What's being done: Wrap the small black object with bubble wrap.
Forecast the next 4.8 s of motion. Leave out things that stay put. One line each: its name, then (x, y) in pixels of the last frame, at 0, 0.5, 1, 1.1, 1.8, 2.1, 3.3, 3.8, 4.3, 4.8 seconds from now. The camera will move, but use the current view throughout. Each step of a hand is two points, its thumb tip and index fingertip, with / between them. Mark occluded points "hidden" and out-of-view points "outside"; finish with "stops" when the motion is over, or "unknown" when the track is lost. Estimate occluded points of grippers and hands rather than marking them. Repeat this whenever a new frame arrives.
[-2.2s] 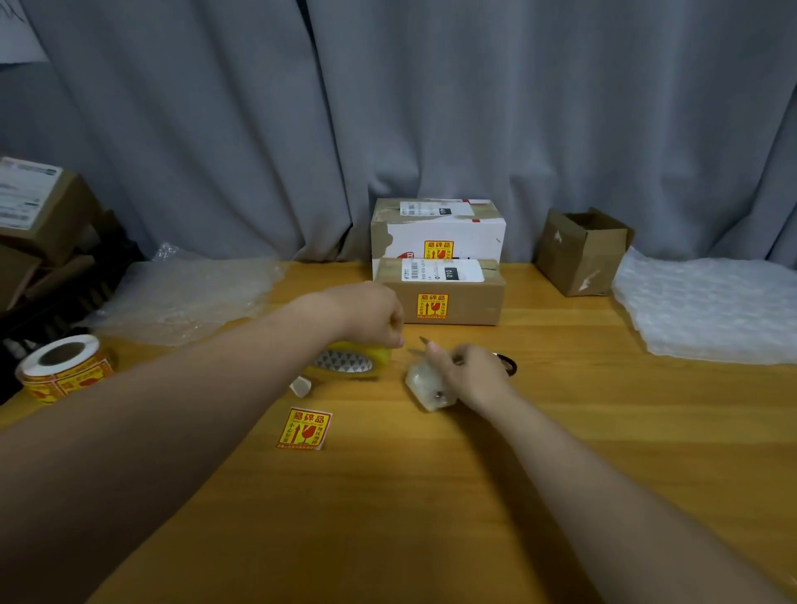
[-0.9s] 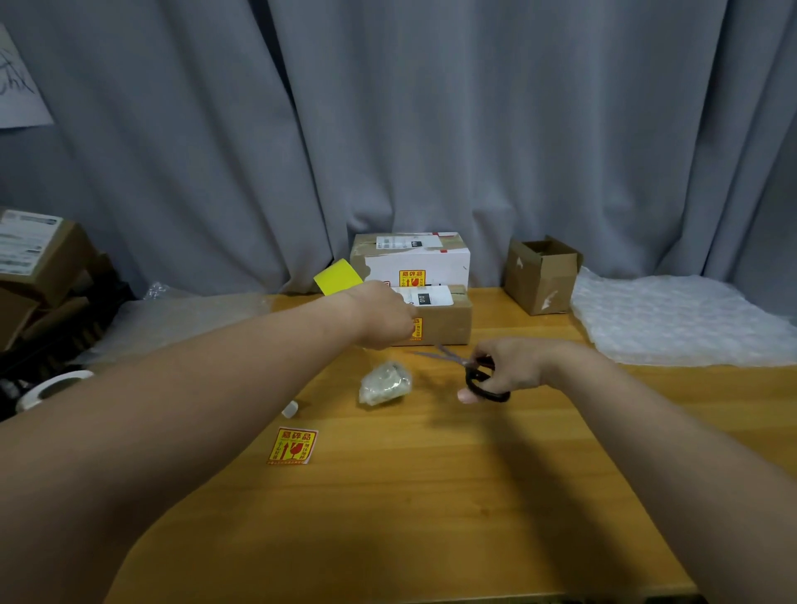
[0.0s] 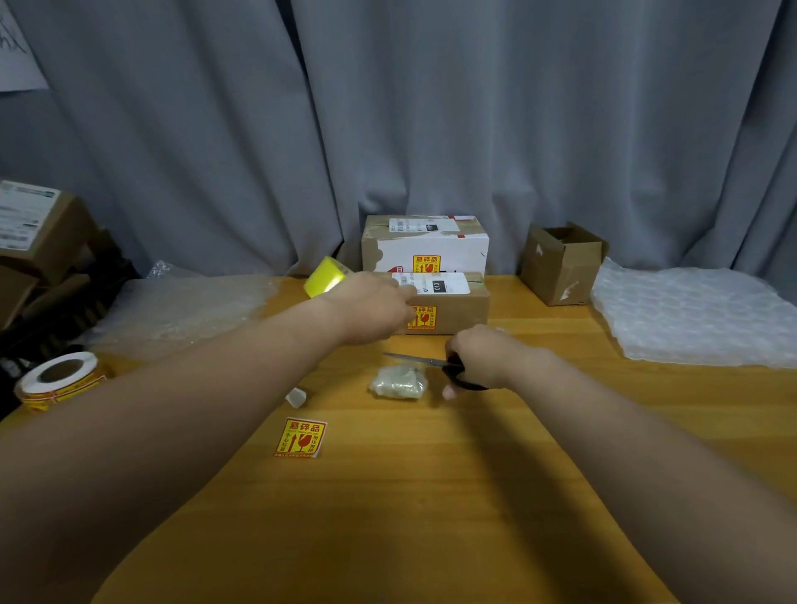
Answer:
small bubble-wrapped bundle: (398, 382) (398, 382) (398, 382) (398, 382) (398, 382) (398, 382) (398, 382) (412, 385) (408, 389) (421, 342)
yellow packing tape roll: (331, 283) (348, 351) (349, 362) (347, 361) (348, 366) (353, 362) (363, 335) (349, 339) stops
black-handled scissors: (446, 366) (450, 378) (445, 377) (445, 378) (438, 388) (438, 388) (438, 388) (449, 380) (467, 380) (465, 395)
left hand: (399, 314)/(402, 310) (374, 304)/(371, 304) (375, 319)/(373, 320) (371, 319)/(369, 320) (363, 320)/(362, 319) (367, 323)/(365, 310) (378, 327)/(370, 287) (416, 368)/(395, 342) (421, 399)/(402, 361) (431, 330)/(414, 313)
right hand: (444, 384)/(451, 363) (468, 417)/(457, 374) (468, 414)/(449, 374) (469, 413)/(454, 379) (368, 323)/(372, 327) (371, 303)/(372, 311) (407, 380)/(427, 342) (467, 381)/(454, 370) (466, 408)/(454, 375) (469, 385)/(471, 371)

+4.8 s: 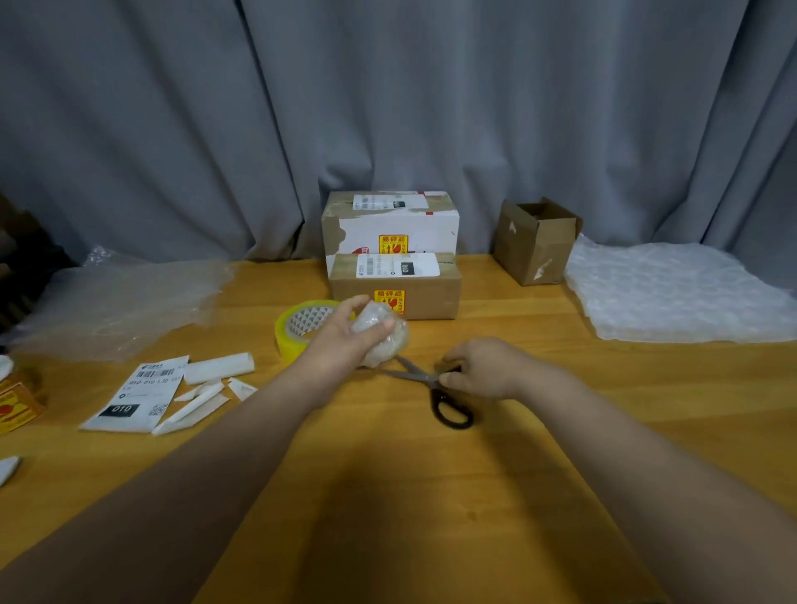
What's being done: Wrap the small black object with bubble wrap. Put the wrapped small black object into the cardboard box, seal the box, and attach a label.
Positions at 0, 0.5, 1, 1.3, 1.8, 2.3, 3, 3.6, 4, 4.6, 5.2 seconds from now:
small bubble-wrapped bundle: (382, 333) (457, 253) (415, 251) (317, 181) (344, 345) (372, 353) stops
black-handled scissors: (435, 385) (451, 388) stops
small brown cardboard box: (536, 242) (533, 232) (557, 196) (400, 270) (336, 392) (358, 372) (381, 358) stops
clear bubble wrap sheet: (124, 305) (124, 305) (124, 305) (124, 305) (124, 305) (124, 305) (124, 305) (153, 313) (204, 218) (375, 200) (354, 206)
left hand: (395, 318)/(378, 298) (459, 222)/(462, 232) (431, 240)/(421, 230) (354, 202)/(313, 161) (326, 363)/(346, 309) (340, 383)/(326, 333) (159, 288)/(152, 273) (168, 287)/(172, 298) (42, 16)/(73, 38) (312, 155)/(340, 147) (322, 83)/(290, 80)
right hand: (438, 373)/(441, 358) (518, 243)/(543, 208) (557, 205)/(567, 221) (445, 305)/(444, 299) (356, 379)/(381, 400) (389, 350)/(391, 327) (194, 266)/(204, 256) (215, 268)/(227, 259) (175, 154)/(235, 103) (392, 57)/(366, 8) (433, 71)/(406, 28)

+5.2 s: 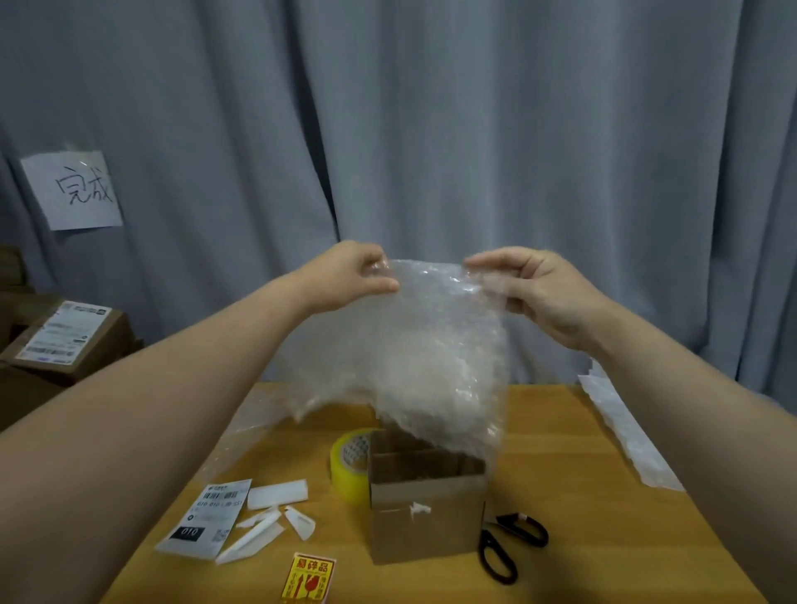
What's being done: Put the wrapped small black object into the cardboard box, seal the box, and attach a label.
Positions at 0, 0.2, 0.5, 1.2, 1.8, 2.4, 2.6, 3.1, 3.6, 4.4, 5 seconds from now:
small brown cardboard box: (427, 498) (427, 498) (427, 498) (427, 498) (427, 498) (427, 498) (427, 498) (428, 503) (426, 523) (423, 518) (426, 516)
clear bubble wrap sheet: (405, 349) (408, 315) (431, 338) (437, 342) (423, 329) (414, 395) (451, 349) (427, 389) (411, 477) (419, 471) (428, 474)
left hand: (399, 284)/(379, 284) (393, 270)/(371, 275) (364, 291)/(352, 291) (432, 346)/(426, 344) (412, 324)/(385, 289) (424, 365)/(429, 353) (400, 356)/(383, 323) (416, 489)/(398, 452) (414, 526)/(393, 439) (410, 467)/(390, 462) (416, 467)/(400, 483)
right hand: (479, 286)/(462, 265) (493, 253)/(486, 247) (507, 299)/(524, 299) (458, 300)/(441, 294) (459, 313)/(446, 303) (414, 381)/(406, 324) (483, 324)/(492, 322) (448, 418)/(463, 397) (469, 490)/(452, 489) (430, 461)/(443, 474) (436, 451)/(431, 438)

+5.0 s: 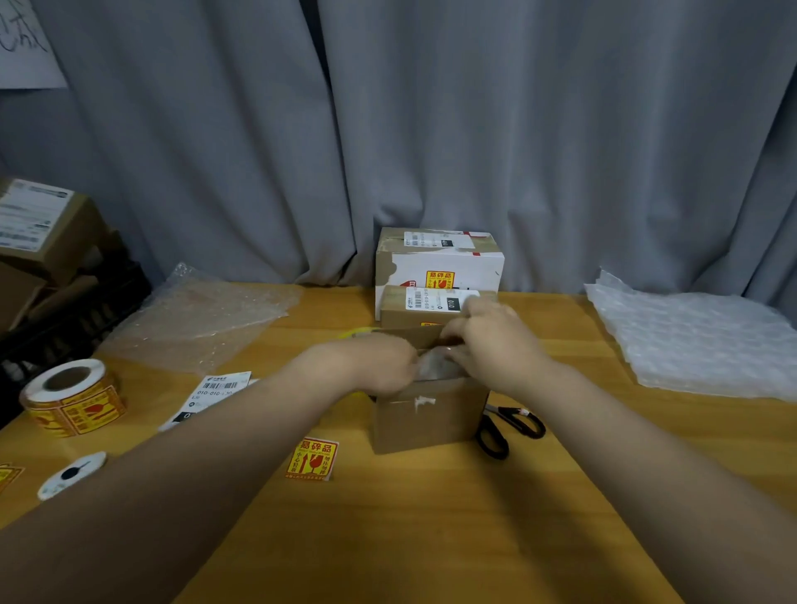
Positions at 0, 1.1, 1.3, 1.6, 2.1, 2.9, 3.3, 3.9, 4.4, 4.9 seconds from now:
yellow packing tape roll: (357, 334) (357, 334) (357, 334) (357, 334) (357, 334) (357, 334) (371, 350) (388, 254) (444, 285) (466, 313)
left hand: (422, 360)/(404, 376) (387, 346)/(366, 307) (388, 354)/(385, 327) (399, 366)/(402, 343) (410, 356)/(395, 356) (370, 344)/(392, 348) (366, 370)/(370, 349) (400, 304)/(391, 275) (421, 250)/(412, 255) (413, 229)/(410, 241)
right hand: (443, 346)/(437, 334) (462, 344)/(461, 321) (479, 344)/(460, 319) (468, 356)/(440, 315) (430, 357)/(438, 307) (407, 354)/(412, 346) (409, 358)/(406, 331) (393, 256)/(393, 253) (428, 259)/(432, 259) (429, 244)/(436, 257)

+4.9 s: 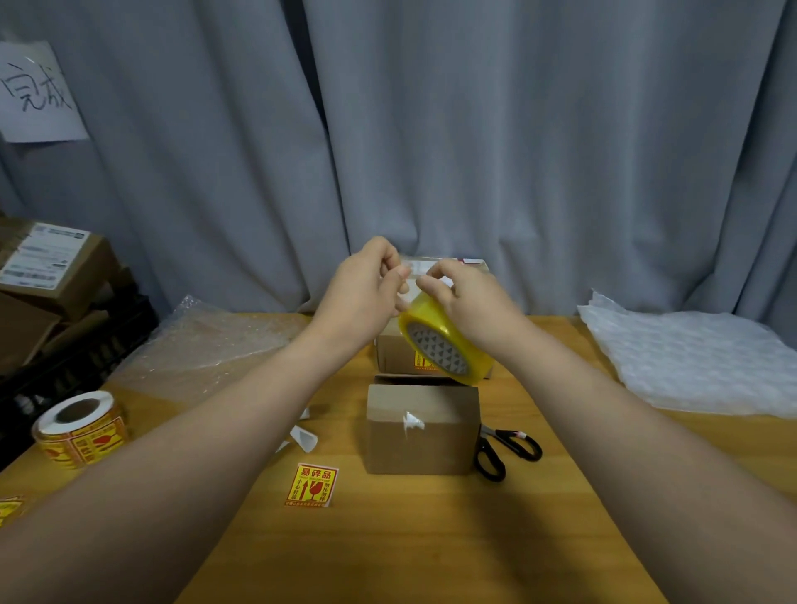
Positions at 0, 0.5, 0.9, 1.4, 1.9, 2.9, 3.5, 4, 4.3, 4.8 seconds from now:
yellow packing tape roll: (443, 340) (492, 347) (477, 375) (441, 378) (414, 363) (449, 370) (454, 364) (505, 370) (517, 409) (517, 422)
small brown cardboard box: (422, 427) (422, 427) (431, 431) (428, 425) (431, 434) (447, 432) (446, 436) (413, 417) (412, 418) (428, 421)
left hand: (402, 262)/(399, 273) (420, 415)/(423, 370) (439, 407)/(437, 388) (375, 375)/(374, 393) (352, 397)/(362, 396) (385, 408)/(379, 415) (421, 372)/(408, 364) (397, 425)/(384, 370) (396, 422)/(382, 367) (435, 421)/(411, 366)
right hand: (419, 275)/(425, 286) (443, 288)/(461, 298) (405, 346)/(433, 343) (365, 333)/(389, 320) (384, 318)/(411, 337) (406, 327)/(414, 323) (430, 318)/(455, 338) (442, 336)/(483, 339) (445, 372)/(484, 374) (443, 389)/(481, 379)

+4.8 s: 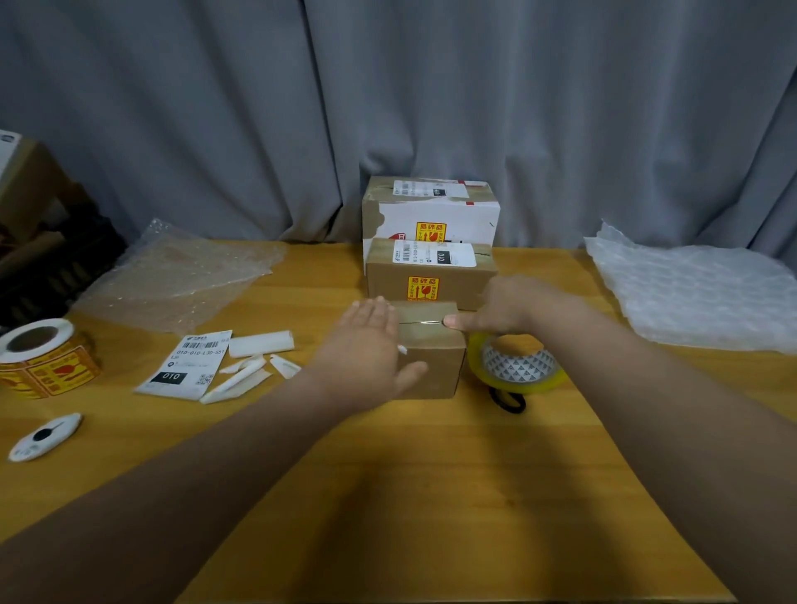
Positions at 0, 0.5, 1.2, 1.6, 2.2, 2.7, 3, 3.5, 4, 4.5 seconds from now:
yellow packing tape roll: (518, 355) (488, 386) (420, 397) (391, 356) (383, 374) (382, 371) (385, 372) (381, 371) (363, 376) (357, 375)
black-handled scissors: (507, 397) (507, 397) (507, 397) (507, 397) (507, 397) (507, 397) (507, 397) (552, 408) (541, 421) (469, 387)
small brown cardboard box: (421, 352) (410, 340) (462, 314) (476, 330) (467, 317) (471, 316) (473, 322) (472, 330) stops
left hand: (428, 353)/(404, 295) (403, 331)/(426, 303) (438, 299)/(424, 311) (418, 334)/(402, 298) (423, 343)/(405, 316) (429, 338)/(413, 317) (434, 334)/(416, 316) (436, 305)/(411, 328) (419, 338)/(398, 330) (405, 336)/(395, 333)
right hand: (438, 320)/(479, 311) (437, 341)/(455, 318) (432, 315)/(426, 290) (429, 290)/(438, 283) (419, 314)/(458, 272) (424, 324)/(461, 270) (436, 289)/(453, 271) (535, 414)/(550, 397) (516, 414)/(512, 424) (447, 373)/(433, 395)

